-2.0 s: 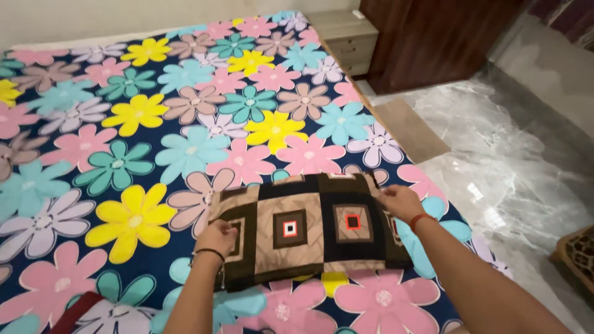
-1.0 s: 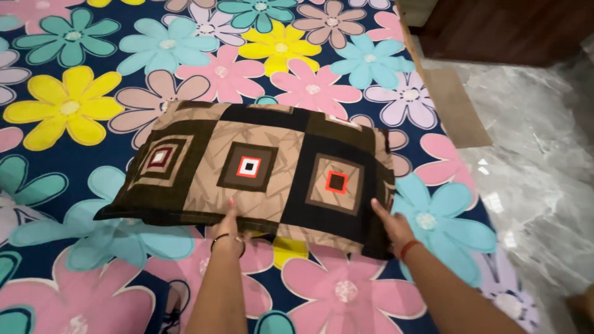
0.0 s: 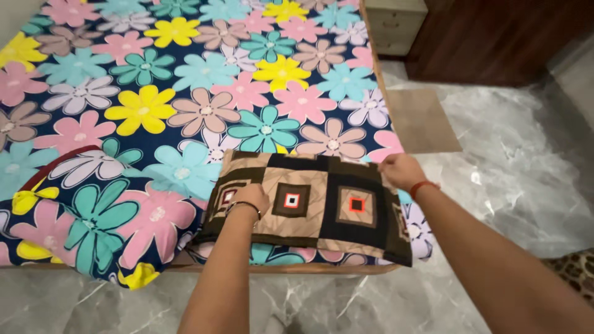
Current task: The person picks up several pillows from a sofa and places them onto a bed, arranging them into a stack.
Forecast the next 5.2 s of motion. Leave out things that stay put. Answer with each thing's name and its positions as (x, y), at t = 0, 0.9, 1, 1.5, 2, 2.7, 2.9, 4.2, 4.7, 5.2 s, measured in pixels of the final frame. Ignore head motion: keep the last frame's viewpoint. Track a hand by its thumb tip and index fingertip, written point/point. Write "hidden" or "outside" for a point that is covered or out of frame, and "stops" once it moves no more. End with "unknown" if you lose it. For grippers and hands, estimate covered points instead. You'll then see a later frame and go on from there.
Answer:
brown and black square-patterned pillow: (308, 204) (308, 204) (308, 204) (308, 204) (316, 210) (362, 150) (384, 120) outside outside outside
left hand: (265, 196)/(261, 196) (296, 164)/(293, 168) (292, 159)/(288, 162) (284, 193)/(282, 197) (318, 229)/(306, 254) (331, 152)/(310, 167) (355, 107)/(336, 118) outside outside outside
right hand: (381, 165)/(382, 166) (374, 131)/(372, 130) (369, 122)/(367, 121) (347, 120)/(345, 119) (343, 168)/(336, 153) (374, 85)/(375, 92) (402, 51)/(404, 60) outside outside outside

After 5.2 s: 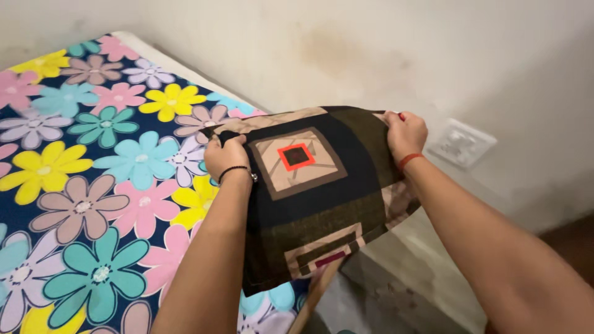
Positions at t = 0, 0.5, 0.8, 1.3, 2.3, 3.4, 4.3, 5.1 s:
brown and black square-patterned pillow: (311, 176) (291, 119) (295, 155) (295, 155) (295, 155) hidden hidden hidden
left hand: (241, 137)/(229, 138) (245, 124)/(212, 134) (223, 156)/(203, 158) (223, 183)/(214, 184) outside unknown
right hand: (390, 113)/(393, 125) (359, 67)/(366, 65) (344, 109)/(343, 111) (305, 129)/(304, 129) outside unknown

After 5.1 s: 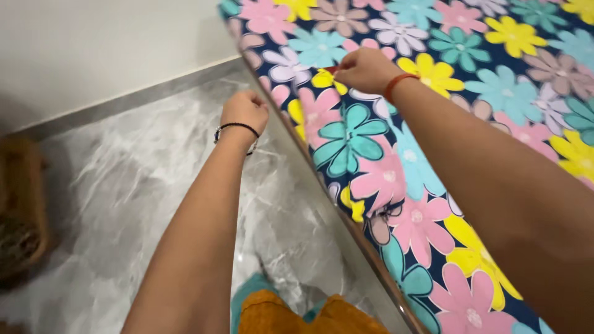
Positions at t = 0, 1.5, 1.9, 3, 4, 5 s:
navy pillow with colorful flowers: (353, 144) (371, 71) (426, 178) outside outside outside
left hand: (265, 105)/(264, 105) (427, 59)/(431, 55) (507, 157)/(529, 147) outside outside outside
right hand: (339, 77)/(344, 74) (398, 103)/(422, 97) (539, 161)/(514, 164) outside outside outside

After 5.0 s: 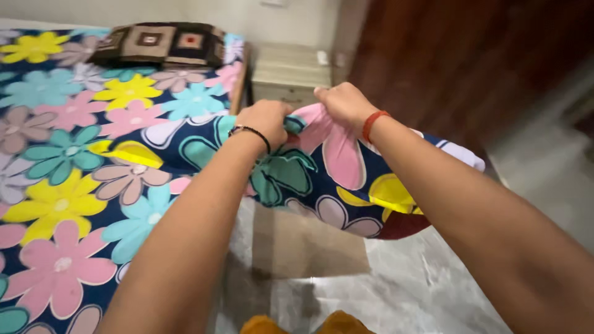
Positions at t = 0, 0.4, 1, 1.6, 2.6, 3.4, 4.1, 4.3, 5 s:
navy pillow with colorful flowers: (297, 172) (267, 123) (146, 69) (173, 112) (167, 111) outside (14, 22) stops
left hand: (289, 136)/(290, 112) (243, 69)/(243, 52) (128, 25)/(113, 6) (140, 68)/(131, 79) (110, 42)/(104, 64) outside outside/(55, 6) outside/(64, 5) (81, 79)/(67, 91)
right hand: (318, 87)/(325, 109) (260, 33)/(269, 50) outside (156, 12)/(161, 14) (140, 24)/(146, 27) outside outside outside (58, 53)/(55, 62)

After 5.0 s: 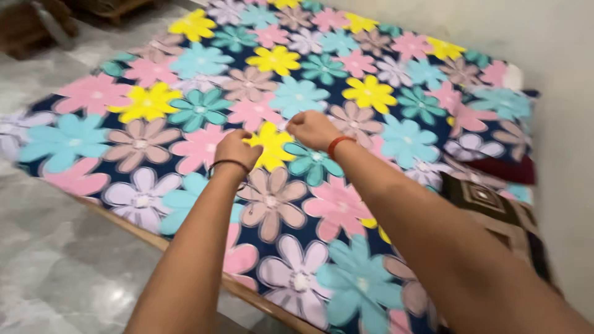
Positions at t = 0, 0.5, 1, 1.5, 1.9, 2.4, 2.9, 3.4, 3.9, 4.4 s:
left hand: (259, 147)/(249, 136) (5, 148)/(7, 138) outside outside outside outside outside outside outside outside
right hand: (288, 129)/(292, 130) (65, 111)/(78, 110) outside outside outside outside outside outside outside outside

